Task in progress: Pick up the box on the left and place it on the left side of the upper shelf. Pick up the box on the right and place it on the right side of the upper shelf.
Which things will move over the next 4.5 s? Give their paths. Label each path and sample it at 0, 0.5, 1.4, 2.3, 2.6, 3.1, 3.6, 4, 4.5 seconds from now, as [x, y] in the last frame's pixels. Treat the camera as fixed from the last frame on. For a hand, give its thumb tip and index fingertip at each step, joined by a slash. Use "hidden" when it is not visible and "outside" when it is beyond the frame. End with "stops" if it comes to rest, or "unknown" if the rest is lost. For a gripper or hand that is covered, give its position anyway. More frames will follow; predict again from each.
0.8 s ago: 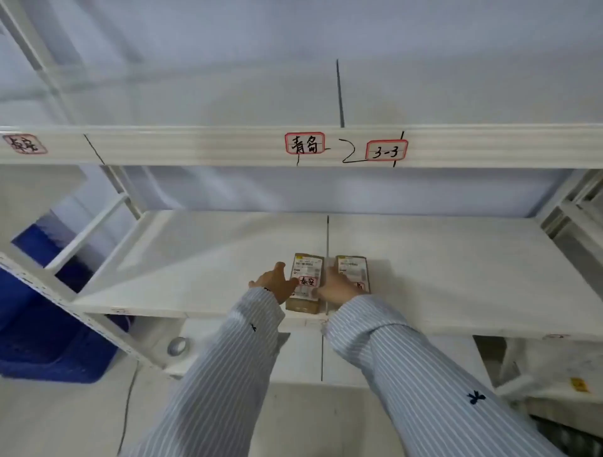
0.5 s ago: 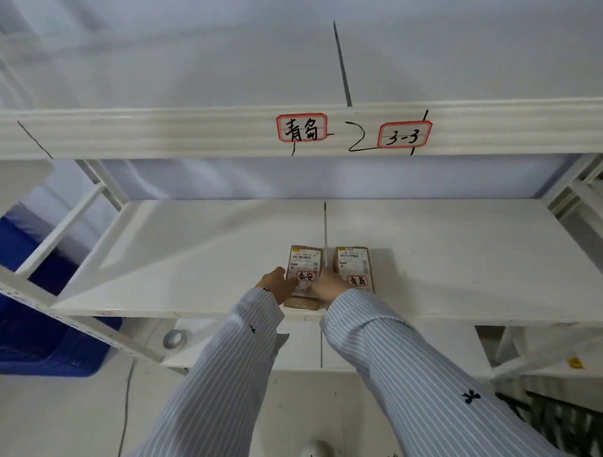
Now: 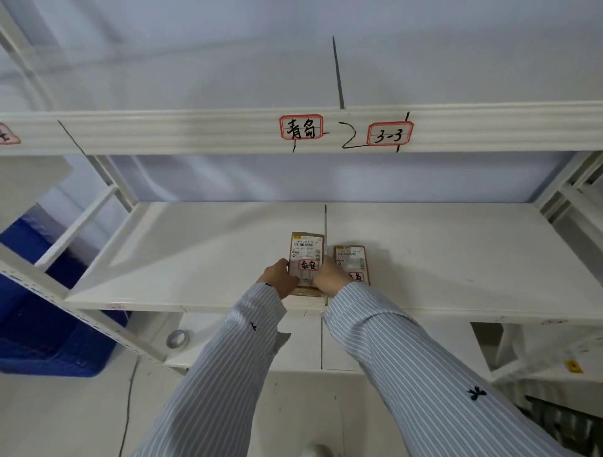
small cardboard box labeled 泰安: [306, 262] [339, 220] [344, 208] outside [16, 34] [56, 84] [47, 72] stops
left hand: [297, 277]/[290, 266] [325, 257]/[318, 233] [338, 295]/[316, 246] outside outside outside outside [125, 101]/[89, 51] [388, 282]/[363, 231]
right hand: [312, 278]/[312, 265] [353, 257]/[355, 223] [383, 290]/[384, 225] outside outside outside/[3, 41] [2, 43]/[54, 30] [185, 116]/[209, 66] [419, 287]/[432, 225]

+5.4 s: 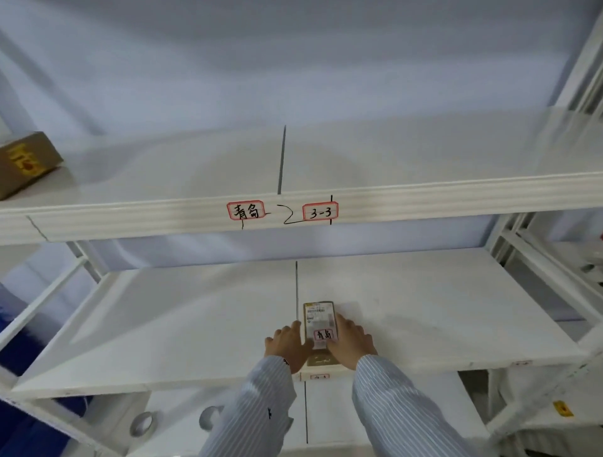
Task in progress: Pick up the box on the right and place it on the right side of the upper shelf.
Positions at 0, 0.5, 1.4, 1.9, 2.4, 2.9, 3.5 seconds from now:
small cardboard box labeled 青岛: [321, 332] [320, 329] [325, 310] [330, 335] [318, 255] [284, 42] [280, 115]
left hand: [311, 338]/[298, 326] [312, 335]/[309, 338] [307, 334]/[300, 318] [306, 363]/[297, 333] [283, 280]/[274, 246] [244, 54]/[243, 64] [257, 88]/[245, 125]
right hand: [327, 341]/[332, 322] [329, 336]/[323, 332] [344, 333]/[343, 300] [349, 358]/[355, 310] [350, 283]/[348, 222] [314, 69]/[316, 49] [296, 93]/[295, 113]

